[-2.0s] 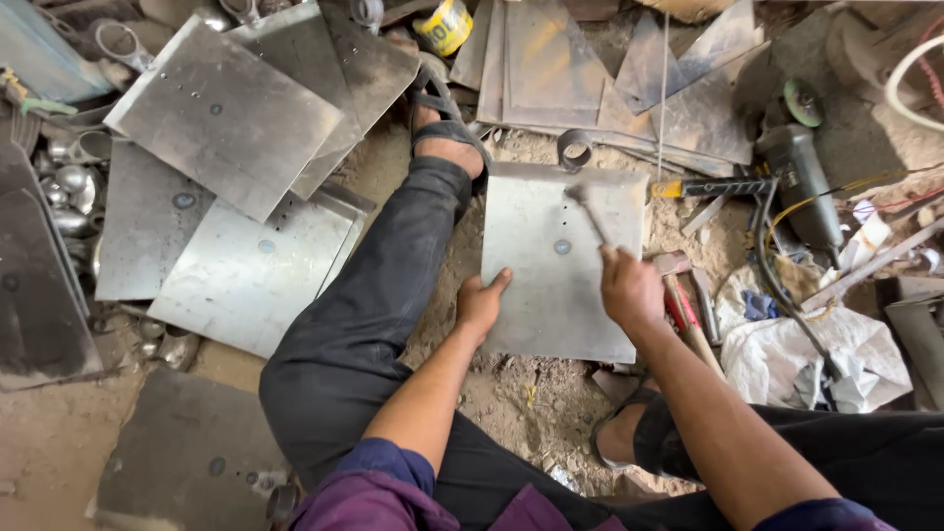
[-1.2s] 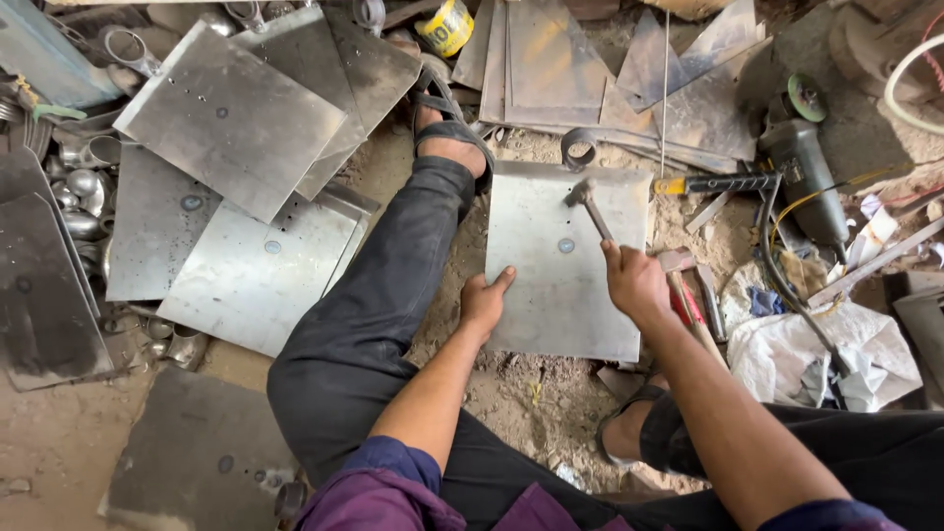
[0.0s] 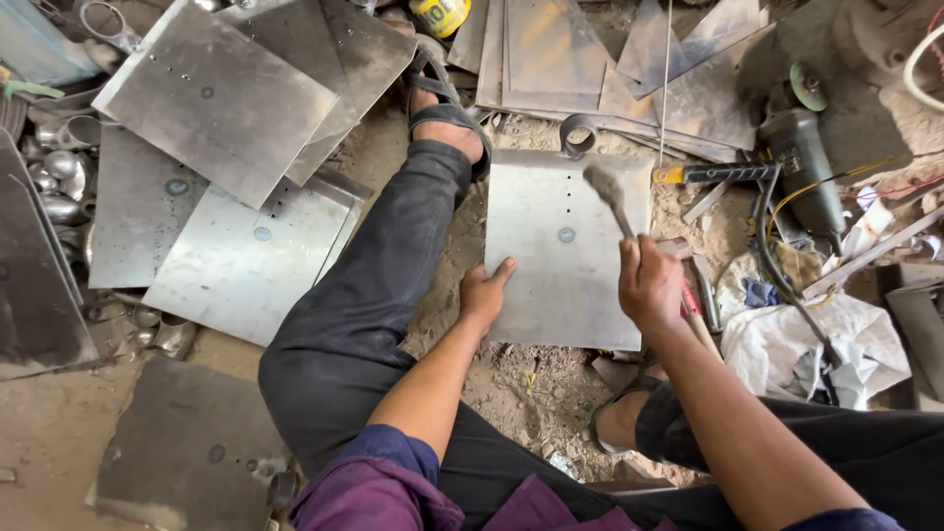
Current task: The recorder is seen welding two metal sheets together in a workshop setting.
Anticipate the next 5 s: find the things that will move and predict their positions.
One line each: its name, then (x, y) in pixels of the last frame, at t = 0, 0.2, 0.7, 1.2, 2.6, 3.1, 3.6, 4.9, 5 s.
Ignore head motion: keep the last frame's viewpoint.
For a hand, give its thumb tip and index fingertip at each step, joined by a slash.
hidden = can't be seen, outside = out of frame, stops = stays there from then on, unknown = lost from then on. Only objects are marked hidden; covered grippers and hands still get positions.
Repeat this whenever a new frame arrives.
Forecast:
small metal-handled hammer: (621, 218) (607, 215) (609, 225) (612, 210) (608, 237) (605, 236) (624, 213) (606, 224) (615, 215)

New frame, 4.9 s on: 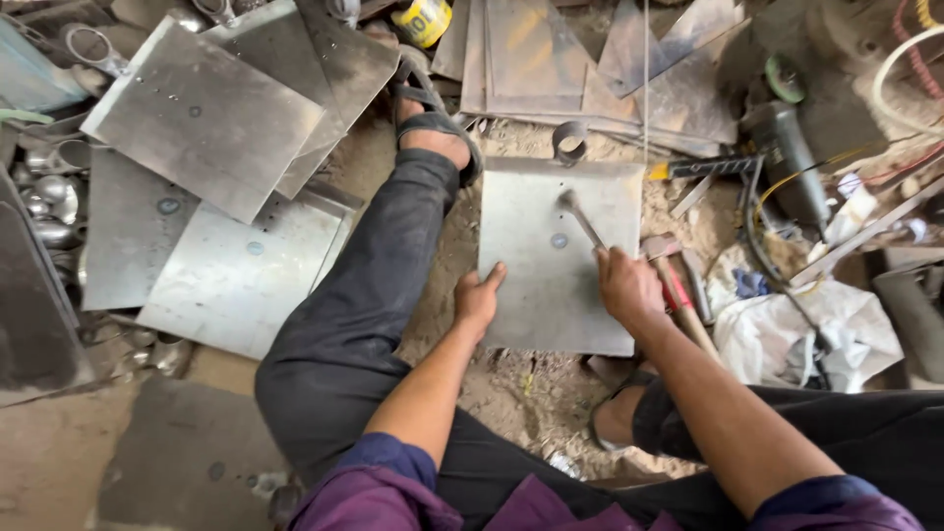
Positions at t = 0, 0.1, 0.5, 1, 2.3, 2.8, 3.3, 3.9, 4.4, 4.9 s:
steel hoe blade with ring socket: (559, 255) (560, 266) (561, 257) (559, 260) (547, 256) (547, 256) (544, 255) (556, 243) (420, 202) (388, 222)
small metal-handled hammer: (588, 230) (597, 220) (592, 224) (609, 205) (732, 286) (727, 282) (732, 303) stops
left hand: (500, 270)/(500, 275) (501, 269)/(499, 276) (502, 268)/(501, 280) (500, 269)/(502, 280) (493, 271)/(493, 277) (490, 271)/(490, 278) (489, 269)/(487, 276) (501, 249)/(490, 263) (459, 232)/(478, 243) (452, 232)/(484, 246)
right hand: (602, 247)/(613, 263) (608, 248)/(620, 258) (602, 247)/(611, 265) (603, 230)/(611, 244) (729, 301)/(738, 306) (712, 283)/(727, 275) (647, 255)/(647, 256) (635, 203)/(630, 194) (665, 229)/(664, 223) (656, 298)/(657, 293)

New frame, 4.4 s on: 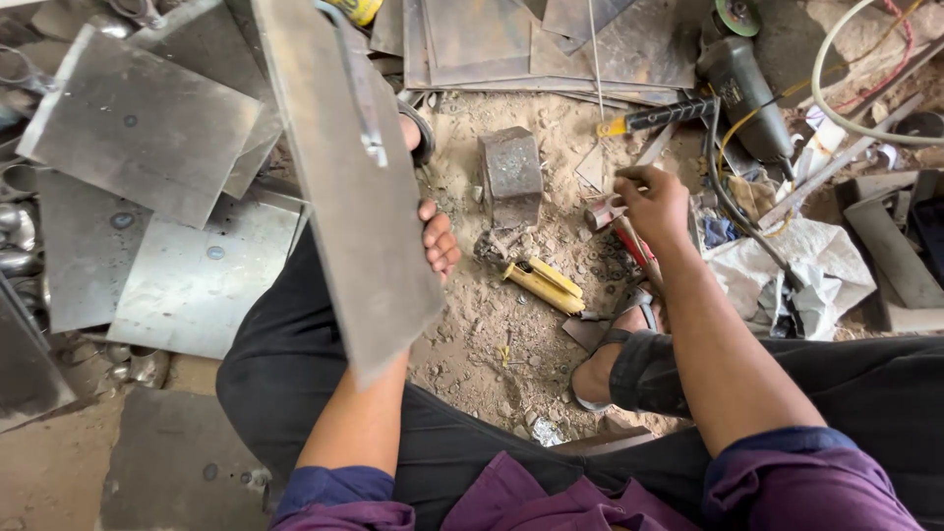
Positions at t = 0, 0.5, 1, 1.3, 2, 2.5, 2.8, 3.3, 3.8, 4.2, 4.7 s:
steel hoe blade with ring socket: (354, 184) (313, 210) (359, 215) (397, 211) (468, 245) (504, 224) (514, 234) (518, 225) (547, 221) (533, 231) (526, 233)
left hand: (400, 210)/(421, 219) (386, 212)/(419, 222) (398, 215)/(453, 240) (415, 218)/(467, 248) (484, 247)/(493, 260) (475, 244)/(509, 240) (477, 248)/(509, 240) (474, 236)/(500, 233) (484, 230)/(480, 231) (484, 238)/(470, 246) (480, 236)/(466, 245)
right hand: (620, 181)/(619, 174) (624, 253)/(626, 247) (606, 274)/(613, 263) (599, 272)/(613, 266) (548, 108)/(541, 100) (541, 126)/(543, 111) (557, 126)/(558, 117) (542, 115)/(542, 104) (660, 81)/(584, 87) (635, 137)/(580, 131) (620, 140)/(562, 145)

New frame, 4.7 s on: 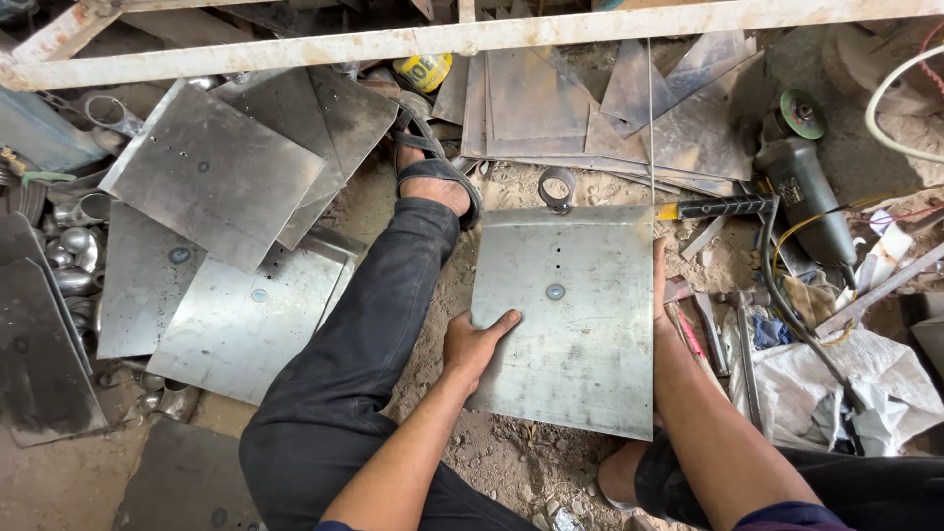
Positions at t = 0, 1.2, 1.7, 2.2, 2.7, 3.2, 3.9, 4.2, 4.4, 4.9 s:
small metal-handled hammer: (745, 351) (756, 340) (753, 331) (678, 246) (613, 273) (602, 269) (623, 250) (582, 286) (636, 243) (620, 254)
right hand: (667, 237)/(605, 231) (741, 347)/(756, 340) (757, 357)/(781, 353) (691, 269)/(683, 296) (631, 286)/(624, 310) (625, 298)/(617, 324) (629, 287)/(624, 320) (594, 299)/(592, 333) (629, 280)/(618, 310) (625, 287)/(619, 314)

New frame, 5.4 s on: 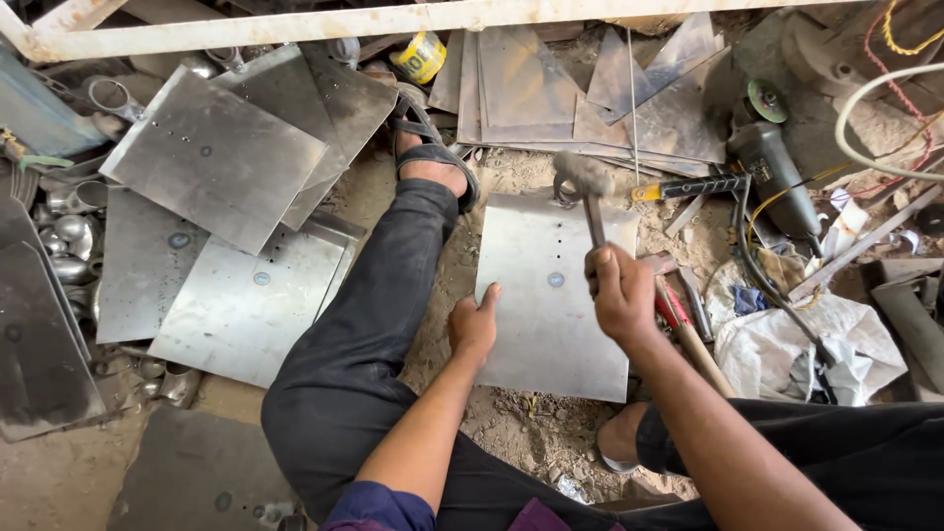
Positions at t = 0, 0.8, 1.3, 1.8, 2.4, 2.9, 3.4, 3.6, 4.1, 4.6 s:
small metal-handled hammer: (594, 221) (602, 230) (588, 231) (670, 219) (701, 314) stops
yellow and black welding electrode holder: (689, 187) (689, 187) (689, 187) (689, 187) (689, 187) (689, 187) (689, 187) (689, 187) (689, 187) (668, 194)
right hand: (602, 250)/(590, 276) (608, 263)/(600, 292) (597, 259)/(591, 287) (677, 238)/(676, 262) (744, 273)/(742, 251) unknown

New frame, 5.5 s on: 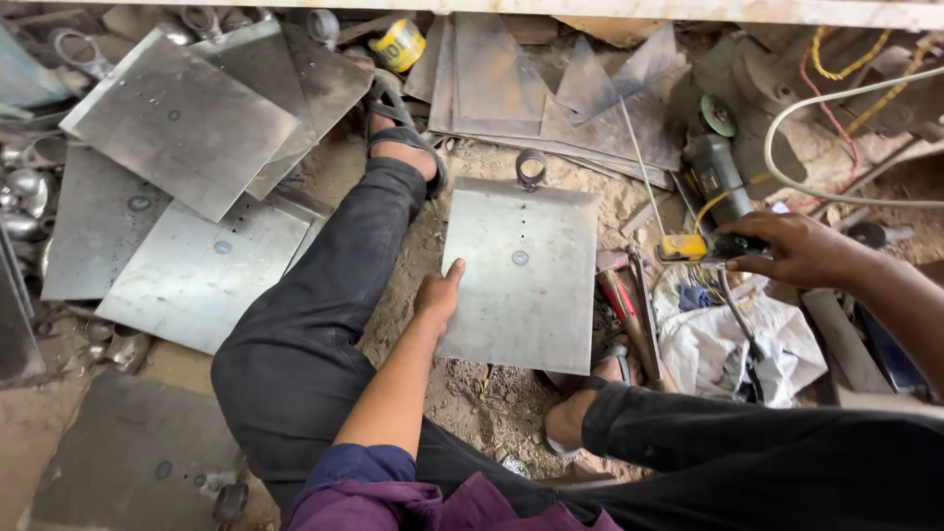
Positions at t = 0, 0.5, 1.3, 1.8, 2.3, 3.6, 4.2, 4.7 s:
yellow and black welding electrode holder: (718, 246) (747, 296) (766, 294) (766, 294) (766, 294) (734, 289) (718, 281) (743, 244)
small metal washer: hidden hidden hidden hidden (590, 209) (529, 199) stops
right hand: (729, 270)/(719, 231) (763, 306)/(739, 284) (621, 312)/(610, 297) (606, 293)/(602, 293) (591, 213)/(594, 208) (741, 331)/(718, 301) (729, 293)/(735, 284) (735, 283)/(739, 275)

